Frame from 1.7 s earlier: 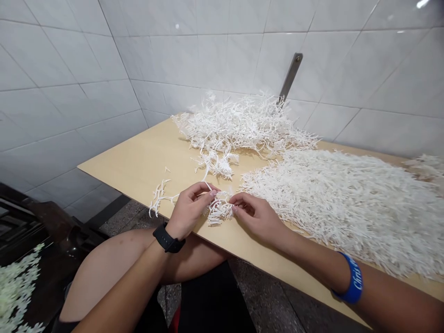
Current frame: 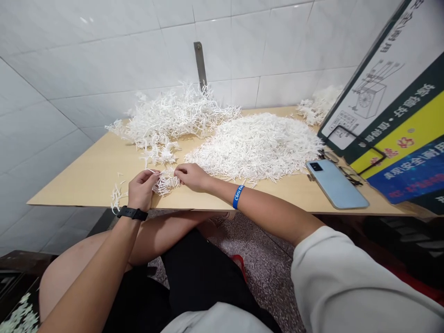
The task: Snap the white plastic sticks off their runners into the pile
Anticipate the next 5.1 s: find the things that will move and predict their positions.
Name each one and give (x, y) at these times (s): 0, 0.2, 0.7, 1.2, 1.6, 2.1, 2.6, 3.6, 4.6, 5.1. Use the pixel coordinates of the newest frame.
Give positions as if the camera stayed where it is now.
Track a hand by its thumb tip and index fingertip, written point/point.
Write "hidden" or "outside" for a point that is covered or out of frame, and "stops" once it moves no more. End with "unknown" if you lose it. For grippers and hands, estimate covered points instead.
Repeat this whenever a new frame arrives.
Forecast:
white plastic runner with sticks: (164, 182) (165, 180) (164, 181) (164, 181) (162, 181) (163, 178) (160, 178) (154, 179) (161, 190) (163, 191)
left hand: (161, 175)/(158, 175) (161, 175)/(158, 175) (159, 174)/(157, 178) (157, 174)/(157, 177) (157, 174)/(158, 177) (156, 170)/(158, 173) (161, 169)/(179, 171) (151, 167)/(165, 165) (168, 176)/(183, 182) (172, 177)/(188, 181)
right hand: (177, 173)/(177, 180) (177, 173)/(177, 180) (174, 175)/(173, 179) (176, 175)/(171, 178) (173, 178)/(175, 177) (166, 181)/(169, 182) (161, 181)/(169, 187) (200, 159)/(187, 151) (165, 200)/(180, 209) (163, 205)/(181, 211)

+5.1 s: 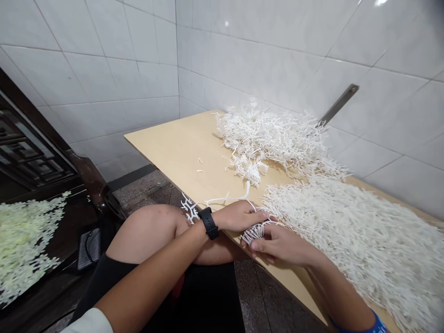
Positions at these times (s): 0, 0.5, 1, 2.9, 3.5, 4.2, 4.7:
white plastic runner with sticks: (246, 217) (252, 206) (227, 186) (254, 205) (266, 198) (257, 198) (256, 194)
left hand: (272, 216)/(276, 226) (272, 204)/(277, 220) (259, 185)/(261, 201) (275, 220)/(278, 235) (268, 204)/(267, 205) (271, 210)/(273, 203) (259, 189)/(270, 191)
right hand: (246, 241)/(255, 260) (257, 216)/(263, 236) (249, 227)/(259, 246) (274, 204)/(273, 194) (289, 196)/(282, 186) (276, 206)/(275, 206) (278, 205)/(271, 197)

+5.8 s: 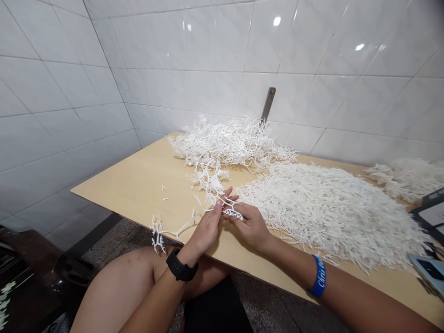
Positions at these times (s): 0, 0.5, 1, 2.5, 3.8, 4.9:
white plastic runner with sticks: (219, 206) (205, 217) (191, 214) (222, 237) (203, 230) (204, 234)
left hand: (220, 201)/(230, 189) (226, 208)/(240, 210) (212, 197)/(221, 198) (218, 234)/(217, 254) (202, 214)/(192, 223) (202, 219)/(193, 226)
right hand: (226, 214)/(223, 218) (221, 220)/(229, 240) (228, 220)/(229, 234) (225, 229)/(218, 224) (206, 246)/(203, 244) (218, 261)/(207, 254)

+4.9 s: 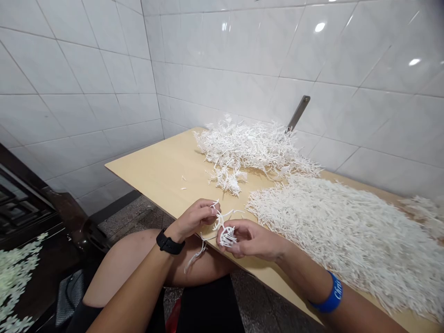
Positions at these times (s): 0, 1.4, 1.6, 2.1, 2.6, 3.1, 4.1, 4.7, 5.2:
white plastic runner with sticks: (221, 227) (227, 214) (226, 215) (224, 216) (224, 214) (196, 195) (204, 202) hidden hidden
left hand: (219, 213)/(209, 218) (235, 201)/(247, 208) (236, 202)/(247, 210) (235, 202)/(245, 211) (223, 192)/(228, 206) (196, 179)/(203, 181) (202, 191)/(220, 188) (190, 188)/(198, 190) (194, 192)/(201, 193)
right hand: (235, 254)/(222, 246) (224, 221)/(226, 234) (223, 221)/(226, 238) (223, 216)/(230, 235) (226, 224)/(234, 243) (244, 212)/(228, 212) (217, 210)/(216, 220) (274, 95)/(283, 102) (204, 154)/(210, 159)

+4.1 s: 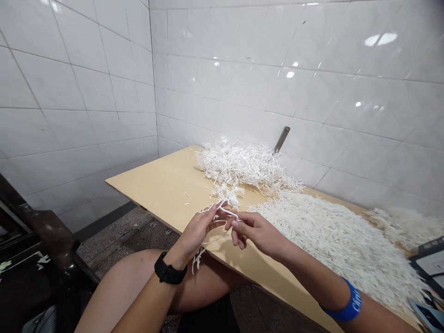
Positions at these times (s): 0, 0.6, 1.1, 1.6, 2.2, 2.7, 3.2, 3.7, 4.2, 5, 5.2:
tangled white plastic runner with sticks: (228, 193) (228, 193) (228, 193) (235, 186) (247, 174) (231, 210) (198, 203) (222, 209) (224, 203) (210, 203) (215, 199)
left hand: (216, 205)/(228, 202) (197, 202)/(203, 204) (200, 207)/(206, 208) (200, 207)/(206, 208) (206, 204)/(208, 201) (230, 209)/(226, 203) (201, 202)/(200, 199) (221, 210)/(214, 197) (223, 217)/(218, 198) (194, 190)/(190, 193) (204, 193)/(199, 195)
right hand: (231, 221)/(227, 230) (266, 128)/(273, 133) (209, 172)/(213, 176) unknown

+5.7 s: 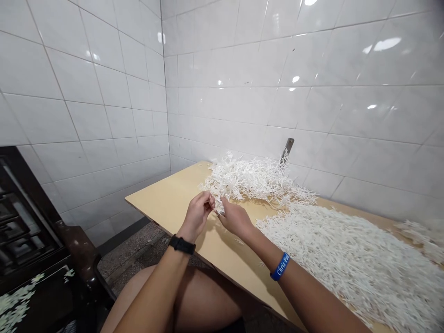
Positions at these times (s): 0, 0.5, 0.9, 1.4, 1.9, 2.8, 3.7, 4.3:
tangled white plastic runner with sticks: (218, 202) (222, 191) (230, 193) (280, 198) (280, 238) (252, 236) (240, 235) (236, 227)
left hand: (213, 192)/(213, 202) (224, 175)/(222, 177) (220, 173)/(218, 180) (215, 188)/(213, 186) (207, 184)/(197, 176) (230, 202)/(228, 210) (270, 277)/(276, 287) (247, 228)/(252, 222)
right hand: (221, 213)/(221, 203) (226, 201)/(223, 202) (233, 205)/(233, 205) (264, 194)/(261, 195) (303, 222)/(282, 214) (267, 225)/(259, 220) (256, 240)/(253, 225) (254, 236)/(251, 228)

